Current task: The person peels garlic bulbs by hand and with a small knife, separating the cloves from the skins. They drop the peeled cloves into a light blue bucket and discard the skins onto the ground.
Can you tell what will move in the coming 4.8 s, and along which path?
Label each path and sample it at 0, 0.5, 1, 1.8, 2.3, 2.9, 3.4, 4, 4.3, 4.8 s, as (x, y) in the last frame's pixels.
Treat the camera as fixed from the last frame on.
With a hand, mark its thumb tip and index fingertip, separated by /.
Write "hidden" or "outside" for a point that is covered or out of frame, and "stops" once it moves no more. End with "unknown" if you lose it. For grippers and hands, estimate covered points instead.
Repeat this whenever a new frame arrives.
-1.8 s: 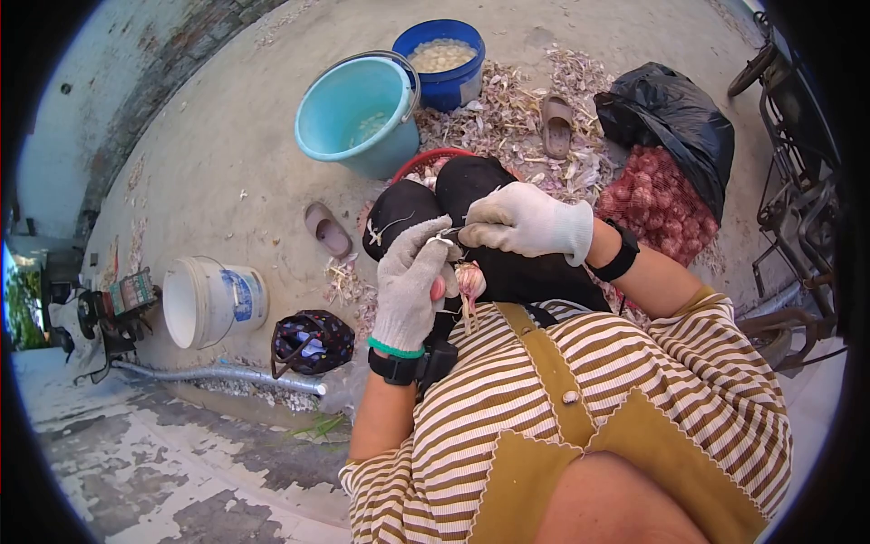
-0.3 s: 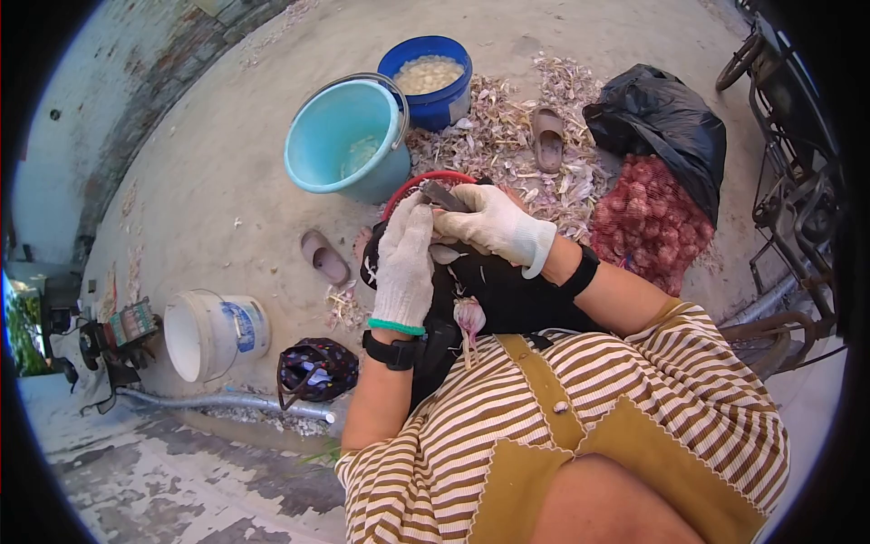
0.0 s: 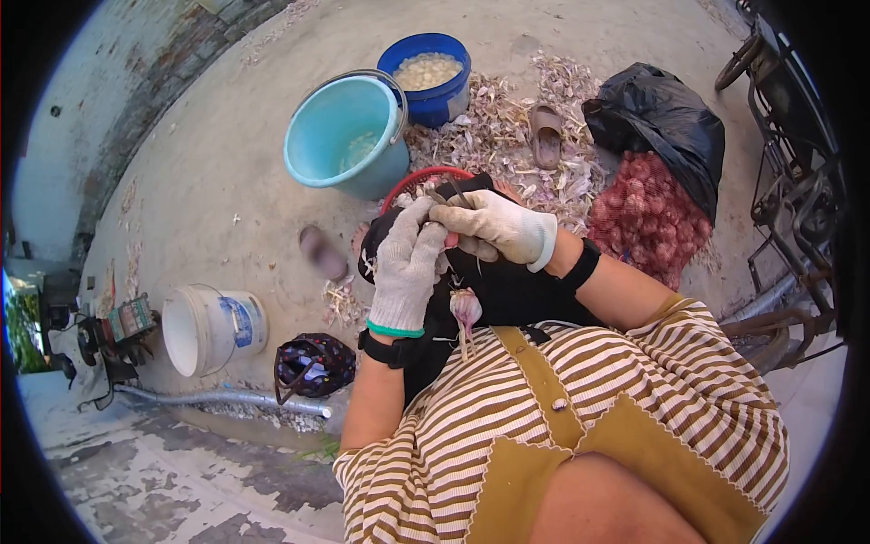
small knife: (446, 201) (447, 187) (464, 187) (464, 250) (462, 255) (465, 266) (475, 240) (471, 260) (494, 230) (461, 254)
garlic clove: hidden (430, 241) (437, 235) (442, 258) (441, 252) (437, 266) (445, 260) (449, 273) (434, 264) (448, 268)
garlic clove: (451, 239) (454, 222) hidden hidden hidden (428, 295) (427, 277) hidden hidden hidden
left hand: (435, 221)/(435, 204) (414, 217)/(425, 206) (420, 228)/(432, 213) (426, 244)/(437, 241) (444, 262)/(438, 226) (425, 260)/(439, 240) (453, 269)/(443, 242) (456, 284)/(453, 249) (440, 272)/(441, 238) (445, 271)/(446, 242)
right hand: (437, 210)/(451, 233) (452, 198)/(461, 225) (453, 185)/(442, 219) (482, 257)/(486, 242) (477, 253)/(477, 266) (469, 259)/(481, 281) (487, 253)/(498, 237) (485, 261)/(495, 251) (505, 242)/(516, 237) (471, 270)/(496, 243)

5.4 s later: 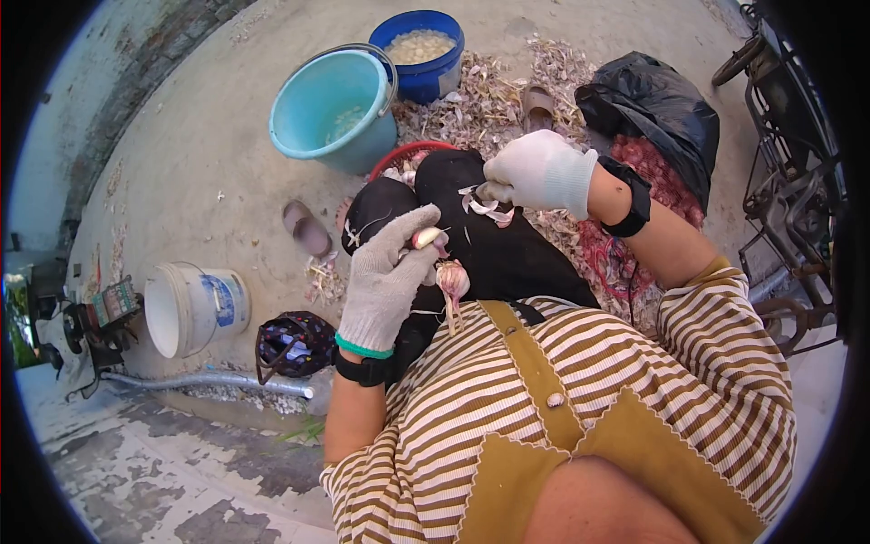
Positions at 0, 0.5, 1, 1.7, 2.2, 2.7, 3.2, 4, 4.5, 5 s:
small knife: (481, 190) (451, 227) (449, 214) (495, 151) (519, 165) (451, 173) (494, 156) (456, 232) (458, 218) (460, 218)
garlic clove: (427, 238) (424, 236) (434, 234) (375, 197) hidden hidden hidden hidden hidden hidden
garlic clove: hidden hidden (420, 271) (376, 222) (325, 143) (395, 193) (396, 213) (430, 255) (440, 209) (423, 218)
left hand: (434, 250)/(431, 212) (432, 246)/(431, 213) (416, 229)/(433, 215) (364, 190)/(385, 182) (304, 125)/(320, 117) (383, 179)/(394, 158) (383, 198)/(394, 170) (424, 230)/(451, 214) (451, 244)/(436, 188) (429, 220)/(429, 190)
right hand: (490, 193)/(510, 183) (463, 229)/(473, 226) (467, 217)/(482, 209) (505, 153)/(510, 163) (529, 168)/(529, 176) (459, 187)/(471, 180) (493, 175)/(513, 163) (477, 246)/(479, 225) (476, 212)/(475, 227) (477, 213)/(483, 234)

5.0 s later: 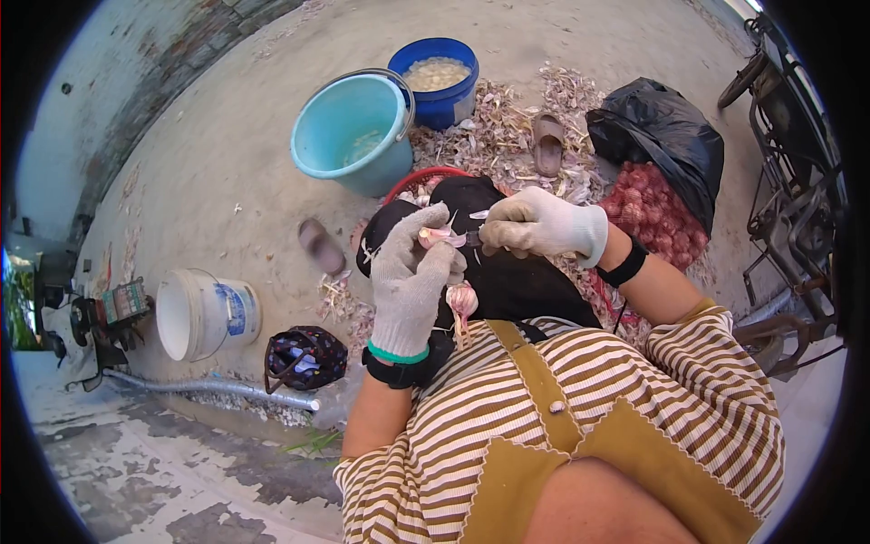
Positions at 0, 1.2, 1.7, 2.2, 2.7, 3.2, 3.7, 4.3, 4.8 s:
small knife: (470, 239) (474, 224) (472, 220) (470, 216) (457, 239) (457, 237) (506, 195) (525, 202) (519, 202)
garlic bulb with stem: (462, 301) (462, 301) (462, 301) (462, 301) (462, 301) (462, 301) (462, 301) (453, 280) (443, 258)
garlic clove: (436, 238) (434, 240) (453, 242) (407, 235) (432, 238) (433, 241) (400, 223) hidden hidden
left hand: (442, 239)/(443, 213) (445, 246)/(442, 221) (443, 252)/(441, 198) (416, 236)/(413, 203) (434, 240)/(427, 206) (421, 231)/(440, 216) (377, 208)/(417, 199) (478, 301)/(461, 275) (422, 238)/(448, 229)
right hand: (485, 235)/(491, 255) (487, 236)/(507, 226) (463, 248)/(493, 228) (486, 221)/(492, 227) (469, 240)/(488, 239) (470, 240)/(487, 237) (513, 194)/(516, 211) (538, 207)/(534, 214) (530, 205)/(523, 225)

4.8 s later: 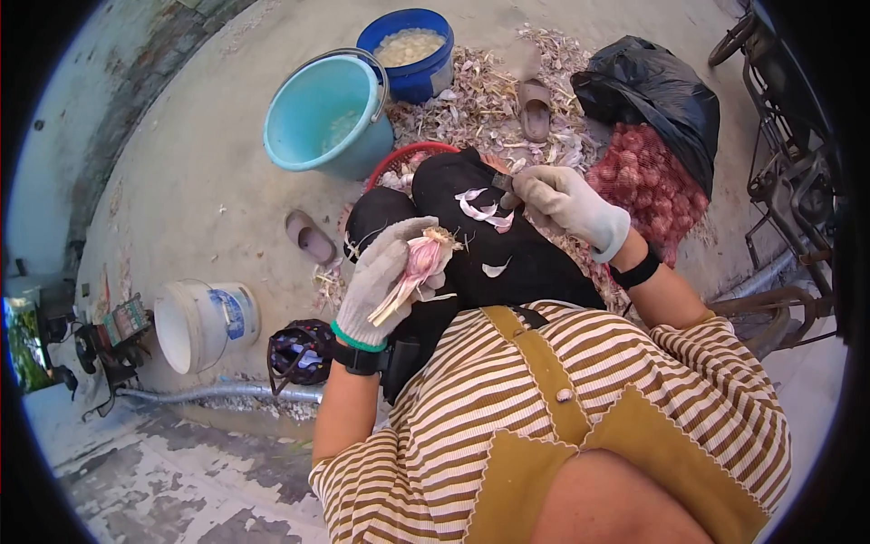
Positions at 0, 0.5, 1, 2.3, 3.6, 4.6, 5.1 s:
small knife: (506, 184) (447, 216) (455, 205) hidden (491, 193) hidden hidden
garlic bulb with stem: (427, 256) (425, 245) (432, 238) (446, 250) (437, 230) (466, 260) (459, 310)
left hand: (399, 239)/(429, 222) (383, 228)/(426, 222) (434, 258)/(411, 213) (467, 272)/(428, 224) (443, 243)/(443, 215) (364, 241)/(385, 230) (364, 247)/(382, 234)
right hand: (519, 188)/(513, 208) (432, 237)/(434, 257) (448, 212)/(445, 245) (439, 232)/(440, 254) (466, 176)/(435, 230) (462, 279)/(487, 256) (451, 271)/(459, 255)

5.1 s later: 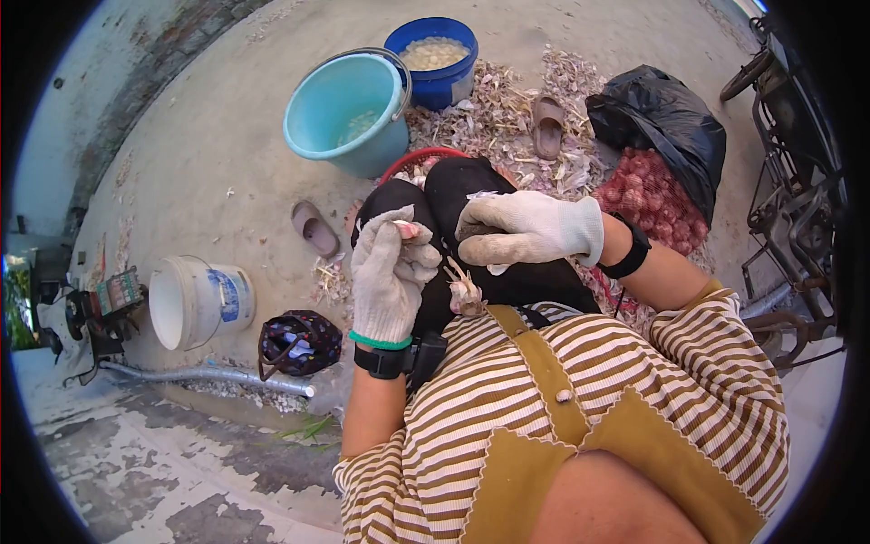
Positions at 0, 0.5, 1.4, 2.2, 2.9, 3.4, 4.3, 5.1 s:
small knife: hidden (451, 229) (457, 225) (446, 239) (457, 224) (437, 225) (456, 205) (450, 194)
pink garlic clove: (406, 230) (428, 236) (404, 242) (415, 252) (399, 251) (416, 240) (424, 231) (430, 233)
left hand: (385, 222)/(403, 213) (411, 230)/(424, 221) (386, 242)/(401, 219) (417, 259)/(407, 233) (379, 253)/(396, 229) (403, 241)/(409, 227) (404, 226)/(416, 210) (425, 232)/(435, 206)
right hand: (467, 252)/(473, 242) (464, 245)/(468, 225) (459, 245)/(459, 230) (459, 250)/(475, 244) (468, 237)/(480, 225) (463, 244)/(472, 222) (441, 238)/(431, 214) (442, 230)/(439, 237)

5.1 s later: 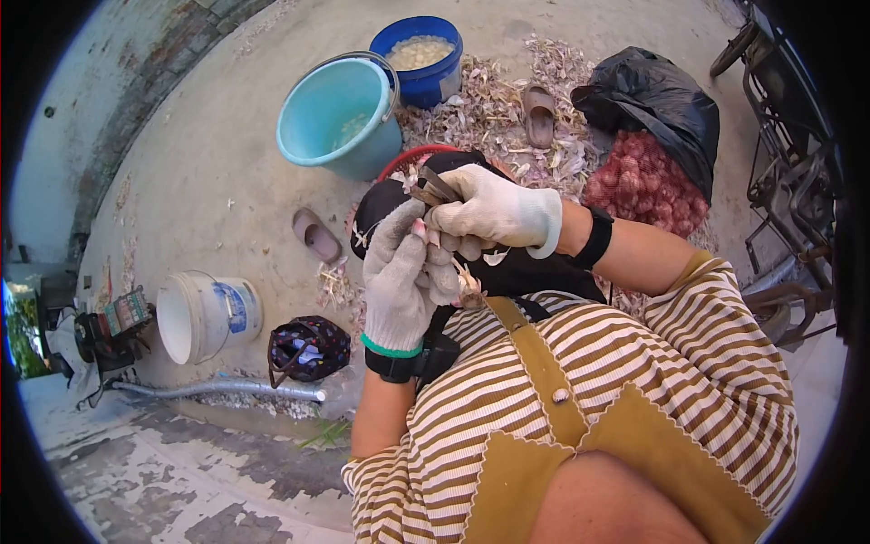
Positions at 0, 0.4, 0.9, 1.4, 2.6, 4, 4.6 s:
small knife: (435, 189) (438, 184) (446, 171) (442, 179) (439, 173) (449, 119) (434, 147)
pink garlic clove: (419, 228) (423, 221) (429, 210) (429, 219) (425, 210) (363, 223) (385, 201)
left hand: (414, 228)/(422, 202) (426, 228)/(426, 208) (425, 219)/(423, 200) (420, 227)/(418, 215) (422, 223)/(421, 211) (359, 216)/(363, 206) (374, 193)/(378, 181)
right hand: (429, 225)/(428, 232) (430, 223)/(435, 230) (426, 187)/(434, 205) (424, 192)/(432, 215) (419, 188)/(430, 211) (430, 131)/(433, 148) (412, 164)/(416, 166)

